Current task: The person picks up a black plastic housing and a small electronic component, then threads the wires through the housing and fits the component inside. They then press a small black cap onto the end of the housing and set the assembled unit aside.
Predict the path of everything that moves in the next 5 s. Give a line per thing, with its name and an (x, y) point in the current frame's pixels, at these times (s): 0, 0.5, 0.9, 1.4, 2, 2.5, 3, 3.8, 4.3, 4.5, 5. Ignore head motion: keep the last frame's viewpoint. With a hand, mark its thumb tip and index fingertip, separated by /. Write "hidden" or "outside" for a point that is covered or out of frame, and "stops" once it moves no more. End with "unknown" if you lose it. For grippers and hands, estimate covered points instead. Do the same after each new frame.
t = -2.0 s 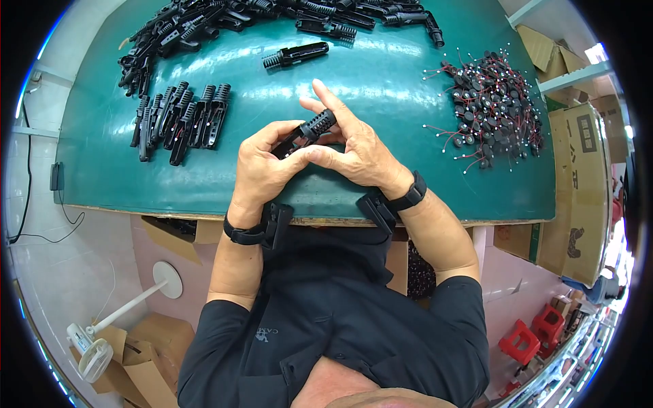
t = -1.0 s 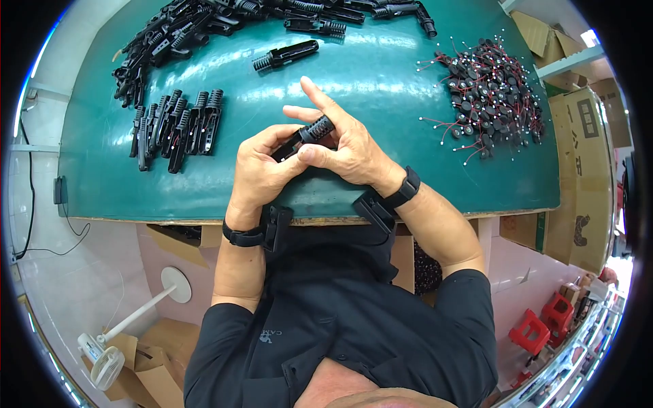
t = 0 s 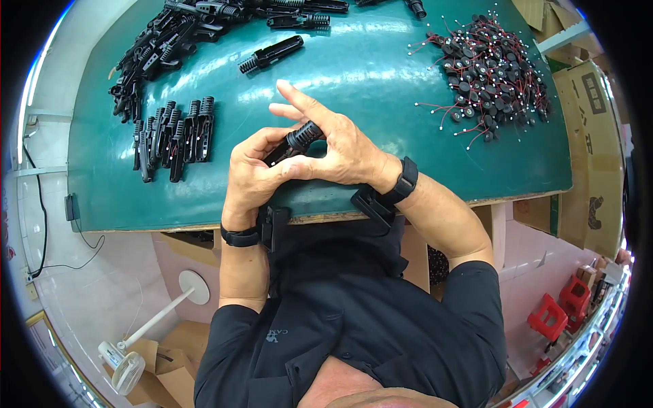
black plastic housing: (294, 143) (288, 140) (269, 132) (218, 125) (222, 134) stops
black plastic housing: (271, 54) (271, 54) (271, 54) (271, 54) (269, 56) (273, 155) (275, 161) (247, 152) (262, 150) (261, 152) (263, 156)
round black component with red wire: hidden hidden hidden hidden hidden hidden hidden (315, 93) (354, 91) (348, 87) (337, 109)
left hand: (303, 163)/(297, 133) (288, 156)/(292, 141) (284, 147)/(277, 125) (228, 143)/(216, 127) (259, 159)/(238, 135) (274, 144)/(276, 128) (275, 152)/(276, 134) (267, 155)/(253, 129) (281, 160)/(266, 130) (282, 161)/(267, 132) (277, 166)/(263, 140)
right hand: (286, 184)/(284, 78) (293, 172)/(294, 68) (292, 144)/(306, 64) (302, 116)/(304, 78) (278, 68)/(274, 50) (332, 165)/(333, 143) (447, 120)/(447, 115) (311, 105)/(303, 90) (345, 100)/(339, 95) (345, 96)/(335, 89) (337, 121)/(321, 105)

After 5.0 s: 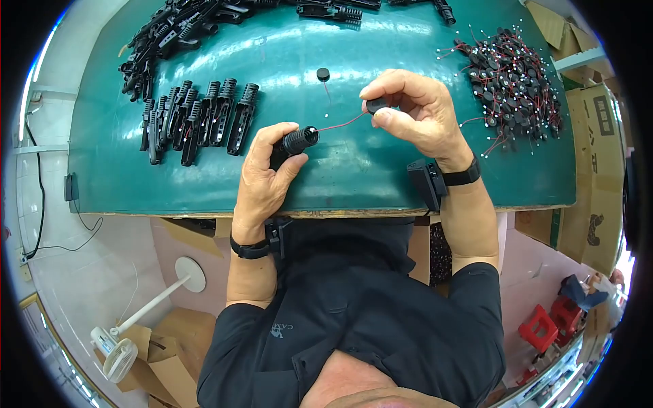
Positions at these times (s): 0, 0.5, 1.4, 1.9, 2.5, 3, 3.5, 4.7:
black plastic housing: (291, 145) (295, 149) (304, 151) (309, 153) (299, 145) (303, 146) (302, 145) (292, 136)
round black component with red wire: (377, 105) (367, 125) (352, 142) (351, 142) (338, 131) (333, 125) (329, 126) hidden
right hand: (377, 118)/(362, 99) (368, 139)/(356, 119) (349, 155)/(347, 139) (347, 155)/(347, 137) (343, 142)/(330, 120) (342, 132)/(324, 114) (339, 133)/(322, 117) (325, 132)/(310, 102)

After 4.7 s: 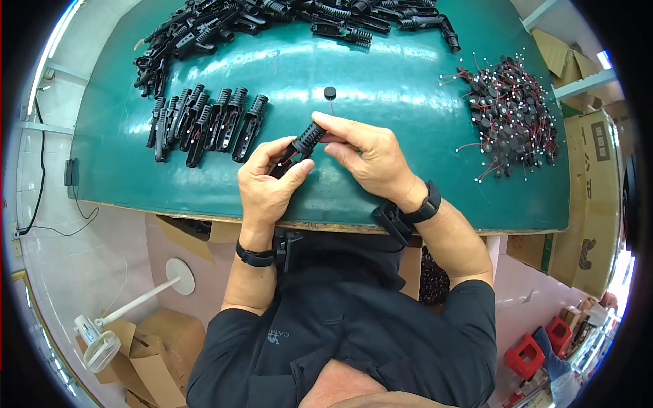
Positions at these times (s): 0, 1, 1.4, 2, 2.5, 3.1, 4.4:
black plastic housing: (298, 149) (313, 157) (317, 157) (315, 153) (316, 151) (311, 152) (268, 120)
left hand: (310, 164)/(295, 140) (323, 172)/(312, 147) (326, 172)/(316, 146) (324, 169)/(317, 144) (323, 165)/(313, 139) (309, 173)/(297, 144) (303, 183)/(289, 149)
right hand: (328, 148)/(317, 119) (316, 196)/(318, 102) (314, 194)/(320, 99) (319, 193)/(323, 98) (322, 170)/(325, 95) (327, 146)/(322, 122) (377, 73)/(384, 62)

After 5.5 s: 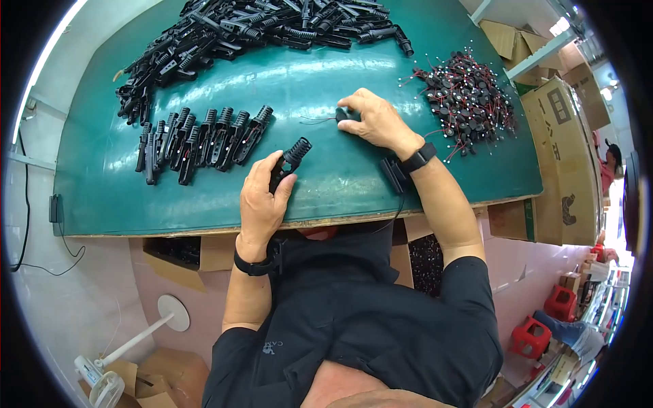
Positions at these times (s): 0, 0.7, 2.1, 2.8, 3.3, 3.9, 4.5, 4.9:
black plastic housing: (288, 164) (279, 166) (276, 176) (281, 177) (282, 175) (290, 169) stops
round black component with red wire: (342, 114) (349, 116) (329, 162) (324, 166) (317, 161) (320, 147) hidden hidden
right hand: (346, 117)/(343, 102) (352, 121)/(339, 111) (347, 162)/(349, 148) (344, 165)/(349, 153) (334, 163)/(331, 148) (327, 150)/(315, 134) (326, 151)/(310, 139) (323, 152)/(305, 129)

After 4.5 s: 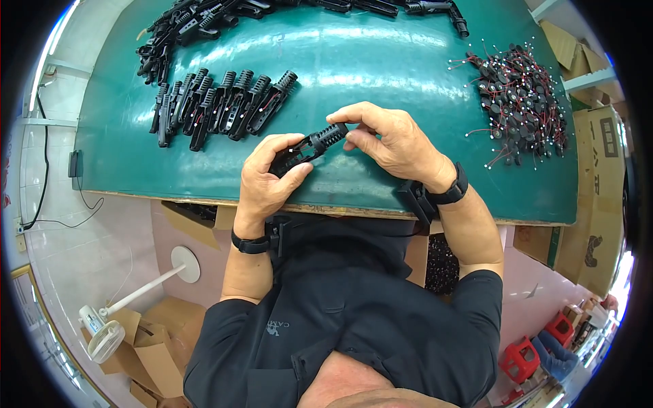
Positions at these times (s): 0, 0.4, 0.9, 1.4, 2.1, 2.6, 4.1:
black plastic housing: (309, 148) (308, 144) (303, 139) (316, 144) (324, 141) (326, 142) (250, 100)
left hand: (309, 166)/(299, 138) (308, 162)/(297, 135) (306, 156)/(292, 129) (318, 162)/(305, 134) (325, 162)/(314, 133) (325, 158)/(313, 131) (270, 154)/(251, 130)
right hand: (351, 134)/(333, 118) (349, 134)/(329, 105) (341, 156)/(326, 94) (333, 165)/(330, 84) (335, 163)/(330, 80) (329, 158)/(324, 87) (332, 25)/(335, 13)

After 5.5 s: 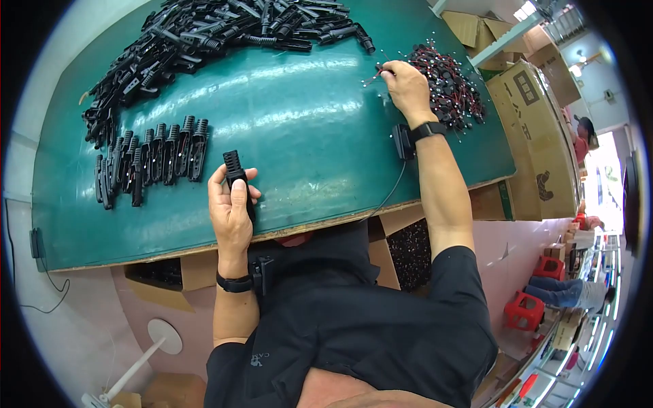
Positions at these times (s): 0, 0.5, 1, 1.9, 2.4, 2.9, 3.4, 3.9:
black plastic housing: (239, 184) (240, 181) (248, 173) (249, 179) (250, 179) (250, 178) (251, 179) (260, 177)
round black component with red wire: (383, 69) (313, 77) (298, 101) (285, 146) (284, 149) (283, 152) (283, 152) (279, 142)
left hand: (238, 179)/(230, 161) (235, 178)/(235, 161) (266, 178)/(245, 162) (271, 183)/(243, 165) (271, 183)/(243, 165) (272, 183)/(244, 165) (271, 184)/(244, 165) (275, 186)/(254, 163)
right hand: (385, 76)/(385, 69) (315, 80)/(306, 70) (300, 108)/(292, 93) (284, 153)/(278, 138) (282, 157)/(276, 142) (282, 158)/(275, 143) (282, 160)/(274, 144) (284, 152)/(273, 136)

